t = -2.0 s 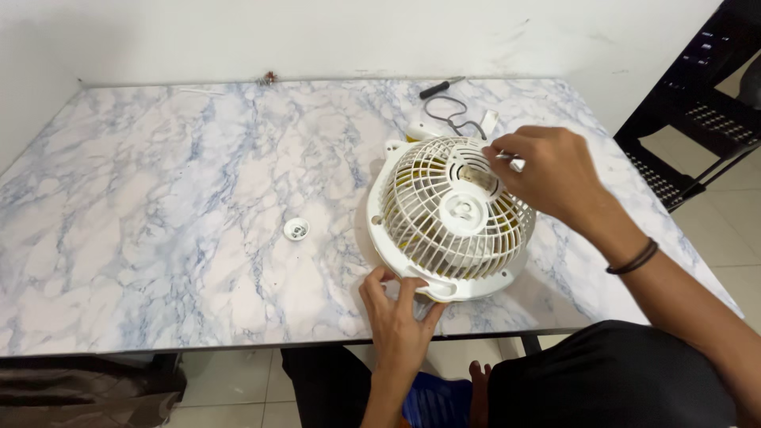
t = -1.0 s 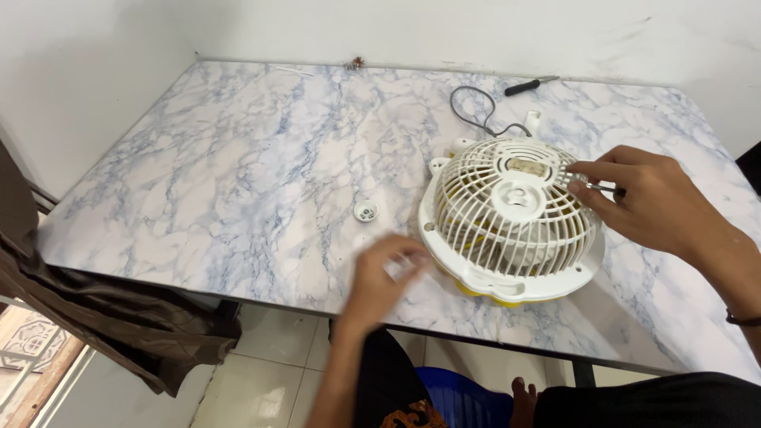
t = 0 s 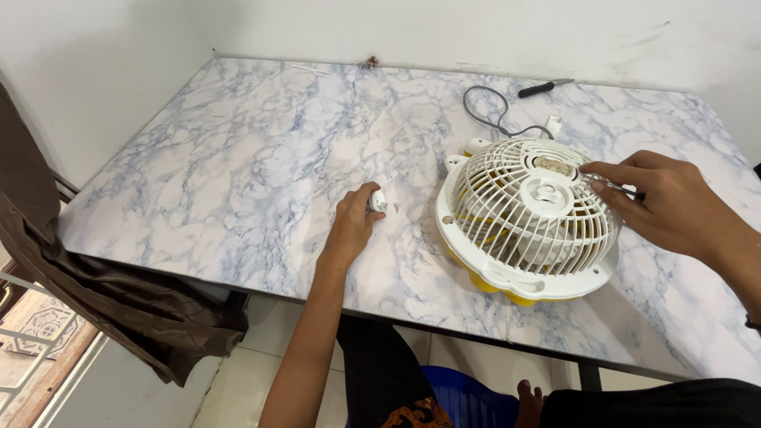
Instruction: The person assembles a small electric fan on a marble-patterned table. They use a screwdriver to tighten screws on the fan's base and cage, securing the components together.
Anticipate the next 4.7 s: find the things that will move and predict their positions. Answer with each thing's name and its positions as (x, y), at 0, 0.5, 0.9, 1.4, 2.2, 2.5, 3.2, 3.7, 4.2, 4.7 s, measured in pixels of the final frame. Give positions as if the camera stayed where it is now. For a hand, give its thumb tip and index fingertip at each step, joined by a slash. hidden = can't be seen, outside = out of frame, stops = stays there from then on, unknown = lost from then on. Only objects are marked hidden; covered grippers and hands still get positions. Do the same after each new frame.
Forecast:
small white round cap: (378, 201) (370, 199) (370, 196) (364, 195) (361, 192) (375, 193) (365, 195) stops
left hand: (382, 215)/(377, 188) (374, 214)/(370, 193) (377, 214)/(386, 209) (376, 212)/(379, 209) (374, 202)/(377, 195) (388, 208)/(391, 207) (362, 199)/(364, 197) (398, 208)/(395, 208) (361, 195)/(363, 192) (384, 203)/(383, 198)

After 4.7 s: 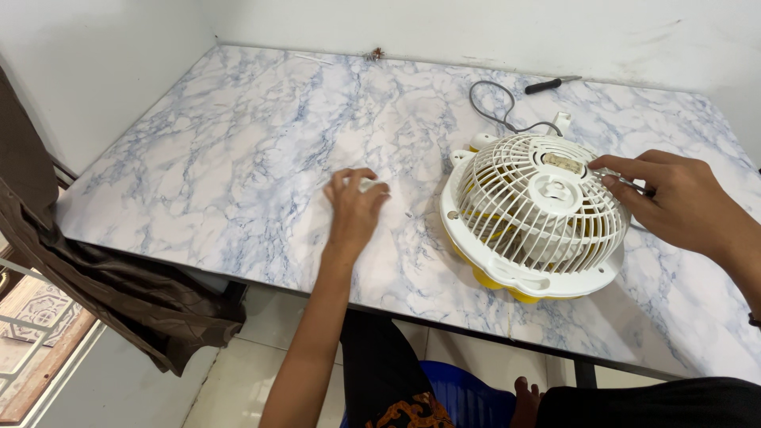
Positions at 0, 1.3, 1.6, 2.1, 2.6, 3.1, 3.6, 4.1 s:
black-handled screwdriver: (633, 187) (617, 231) (608, 250) (584, 257) (577, 250) (571, 247) stops
left hand: (389, 196)/(388, 191) (403, 228)/(421, 221) (462, 272)/(465, 263) (457, 269)/(463, 260) (459, 265)/(462, 258) (454, 262)/(457, 256) (451, 265)/(452, 260) (452, 262)/(456, 254)
right hand: (609, 186)/(594, 168) (575, 244)/(562, 207) (565, 264)/(548, 230) (547, 280)/(532, 227) (541, 274)/(525, 223) (537, 272)/(524, 223) (533, 270)/(520, 220) (529, 271)/(517, 220)

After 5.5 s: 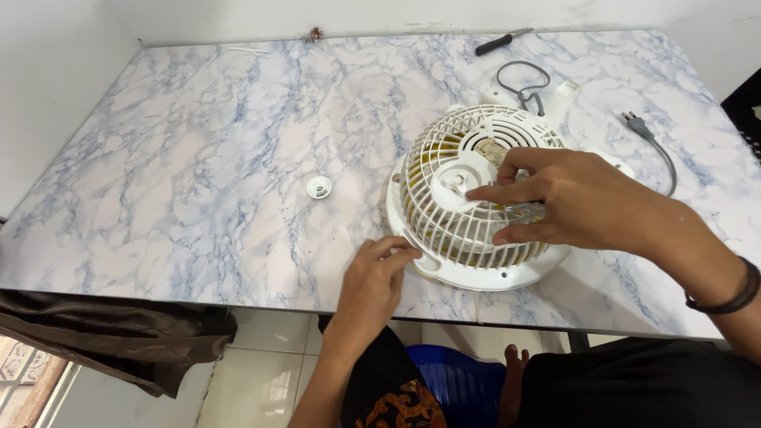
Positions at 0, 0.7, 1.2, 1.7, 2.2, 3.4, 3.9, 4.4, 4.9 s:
white and yellow electric fan: (482, 196) (482, 184) (478, 183) (474, 182) (487, 178) (485, 177) (485, 176) (487, 177) (479, 178)
black-handled screwdriver: hidden (674, 170) (617, 202) (660, 183) (587, 231) (579, 231) (580, 233) (583, 227) (584, 220)
left hand: (403, 266)/(420, 256) (497, 280)/(493, 272) (517, 285)/(523, 260) (521, 288)/(529, 272) (533, 285)/(537, 268) (533, 282)/(538, 266) (535, 282)/(537, 266) (517, 286)/(522, 265) (517, 282)/(525, 268)
right hand: (494, 246)/(468, 199) (671, 130)/(636, 156) (602, 219)/(597, 190) (656, 197)/(651, 180) (590, 244)/(570, 224) (582, 243)/(566, 227) (580, 244)/(562, 227) (583, 246)/(588, 225) (578, 235)/(582, 209)

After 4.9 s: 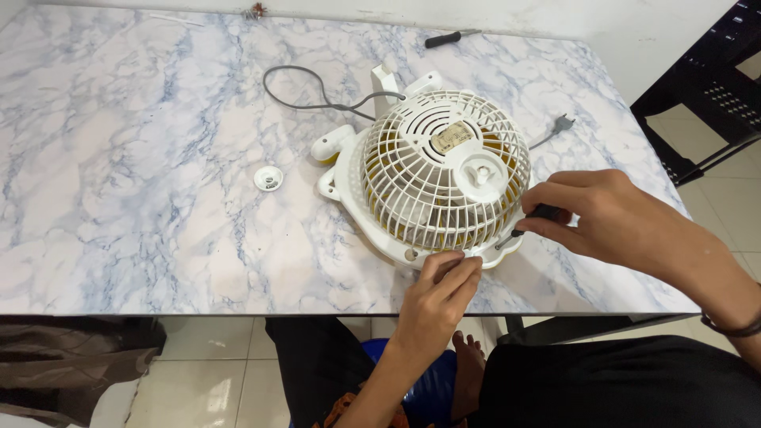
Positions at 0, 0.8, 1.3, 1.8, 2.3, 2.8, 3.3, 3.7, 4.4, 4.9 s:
white and yellow electric fan: (433, 177) (431, 178) (434, 174) (436, 179) (436, 179) (435, 176) (436, 177) (434, 176) (442, 163) (466, 164)
black-handled screwdriver: (530, 221) (535, 213) (535, 217) (532, 224) (528, 221) (534, 217) (541, 213) (542, 217) (523, 222) (469, 231)
left hand: (468, 283)/(477, 268) (479, 285)/(487, 277) (474, 274)/(454, 221) (463, 274)/(484, 206) (464, 272)/(483, 208) (464, 272)/(484, 207) (468, 274)/(485, 206) (467, 273)/(485, 205) (438, 258)/(464, 185) (450, 251)/(460, 165)
right hand: (525, 235)/(528, 211) (533, 214)/(544, 192) (540, 215)/(562, 205) (529, 218)/(561, 213) (527, 214)/(547, 203) (524, 224)/(557, 209) (530, 209)/(541, 199) (525, 219)/(528, 198) (524, 217)/(549, 215) (489, 235)/(515, 229)

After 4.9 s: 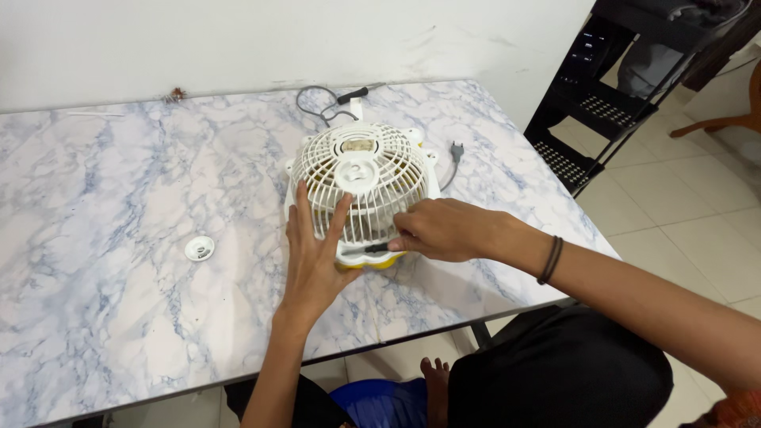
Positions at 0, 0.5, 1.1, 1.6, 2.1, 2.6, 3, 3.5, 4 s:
white and yellow electric fan: (360, 193) (356, 174) (350, 174) (331, 190) (325, 198) (318, 201) (329, 212) stops
black-handled screwdriver: (378, 248) (375, 224) (375, 220) (360, 213) (345, 223) (336, 239) (328, 272) stops
left hand: (371, 271)/(349, 194) (360, 259)/(331, 184) (287, 195)/(277, 180) (258, 209)/(262, 191) (312, 267)/(307, 253) (317, 281)/(318, 264) (316, 301)/(321, 291) (322, 298)/(321, 297) (321, 299)/(321, 301)
right hand: (393, 248)/(417, 239) (379, 217)/(403, 215) (390, 225)/(400, 218) (371, 223)/(364, 206) (353, 226)/(343, 215) (343, 245)/(333, 232) (342, 275)/(326, 263) (347, 278)/(331, 268) (349, 275)/(330, 265)

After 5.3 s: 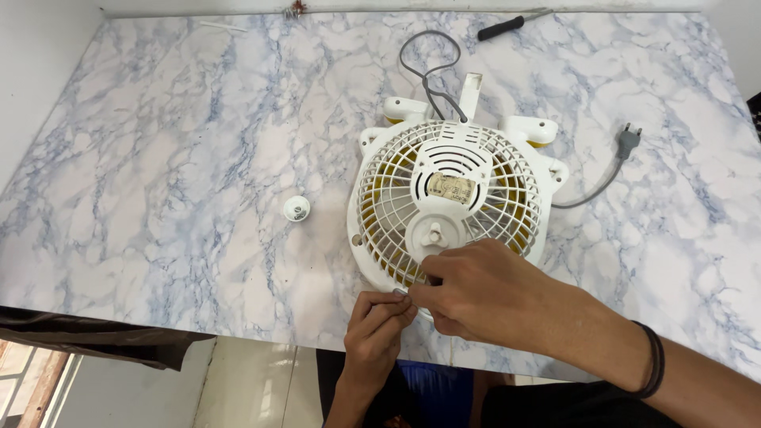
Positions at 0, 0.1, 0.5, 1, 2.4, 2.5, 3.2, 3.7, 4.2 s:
white and yellow electric fan: (449, 210) (448, 208) (445, 214) (448, 225) (453, 221) (454, 223) (456, 220) (456, 232) (447, 223)
left hand: (412, 311)/(413, 307) (413, 310)/(413, 307) (413, 311)/(413, 311) (417, 314)/(415, 317) (409, 306)/(408, 306) (409, 306)/(408, 307) (401, 309)/(410, 302) (429, 306)/(425, 297) (396, 294)/(412, 282)
right hand: (443, 316)/(445, 303) (440, 315)/(438, 301) (437, 316)/(412, 291) (441, 320)/(418, 295) (435, 318)/(427, 302) (433, 318)/(424, 299) (416, 316)/(422, 303) (391, 309)/(447, 287) (412, 308)/(409, 301)

